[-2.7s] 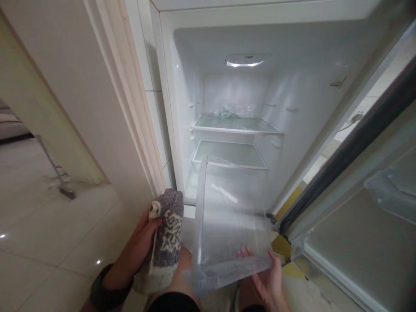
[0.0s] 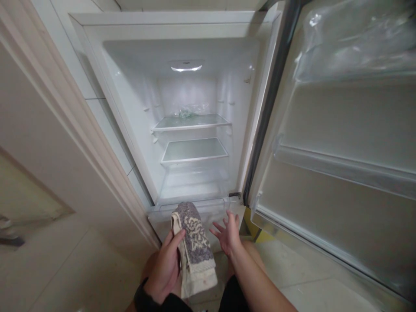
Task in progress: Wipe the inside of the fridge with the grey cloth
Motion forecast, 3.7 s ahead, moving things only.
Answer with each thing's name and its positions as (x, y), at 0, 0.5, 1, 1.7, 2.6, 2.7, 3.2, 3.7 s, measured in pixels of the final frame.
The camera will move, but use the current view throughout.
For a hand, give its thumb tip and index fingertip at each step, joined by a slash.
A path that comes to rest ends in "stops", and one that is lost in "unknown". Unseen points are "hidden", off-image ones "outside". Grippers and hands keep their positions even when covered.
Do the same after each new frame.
grey patterned cloth: (194, 247) hidden hidden (211, 198) (183, 213) (192, 204) (189, 201) (247, 209)
clear plastic fridge drawer: (195, 194) (197, 193) (196, 188) (198, 186) (201, 179) (202, 179) (205, 175) (193, 199)
left hand: (186, 228)/(186, 219) (226, 224)/(220, 207) (207, 205)/(201, 203) (199, 193)/(201, 193) (212, 178)/(205, 182) (213, 174)/(206, 178) (215, 167)/(209, 172) (190, 195)/(188, 198)

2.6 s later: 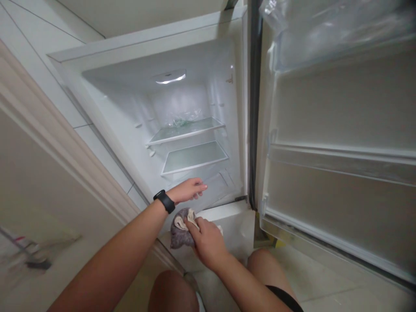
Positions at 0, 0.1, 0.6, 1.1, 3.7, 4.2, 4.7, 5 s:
grey patterned cloth: (185, 228) (193, 217) (189, 213) (250, 218) hidden (251, 232) (200, 196) (191, 225)
clear plastic fridge drawer: (198, 189) (200, 189) (202, 184) (191, 212) hidden (195, 237) stops
left hand: (209, 187)/(204, 192) (210, 183)/(204, 187) (211, 175)/(206, 180) (186, 209)/(186, 212) unknown
right hand: (204, 233)/(194, 213) (202, 230)/(196, 209) (201, 228)/(196, 206) (249, 215)/(258, 198) unknown

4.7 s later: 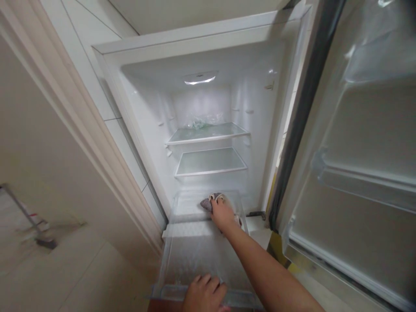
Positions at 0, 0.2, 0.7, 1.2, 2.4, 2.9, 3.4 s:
grey patterned cloth: (213, 205) (201, 236) (202, 238) (258, 262) (252, 241) (239, 175) (234, 161)
clear plastic fridge drawer: (204, 251) (206, 250) (207, 243) (206, 240) (207, 230) (205, 183) (205, 172)
left hand: outside/(222, 290) (229, 309)/(220, 289) (230, 310)/(220, 285) (232, 298)/(225, 276) (162, 227)/(167, 227) (185, 183)/(183, 178) (184, 190)/(188, 176)
right hand: (212, 215)/(210, 203) (207, 248)/(197, 235) (206, 245)/(201, 238) (257, 250)/(255, 246) (254, 220)/(255, 216) (239, 164)/(240, 165) (233, 150)/(236, 151)

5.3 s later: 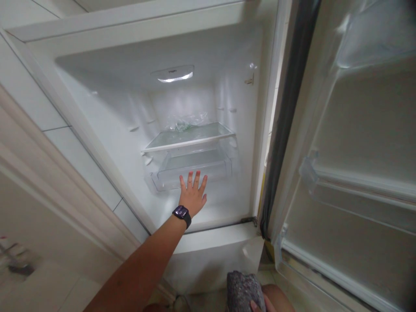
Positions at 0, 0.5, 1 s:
left hand: (206, 196)/(207, 176) (205, 199)/(210, 180) (187, 258)/(203, 241)

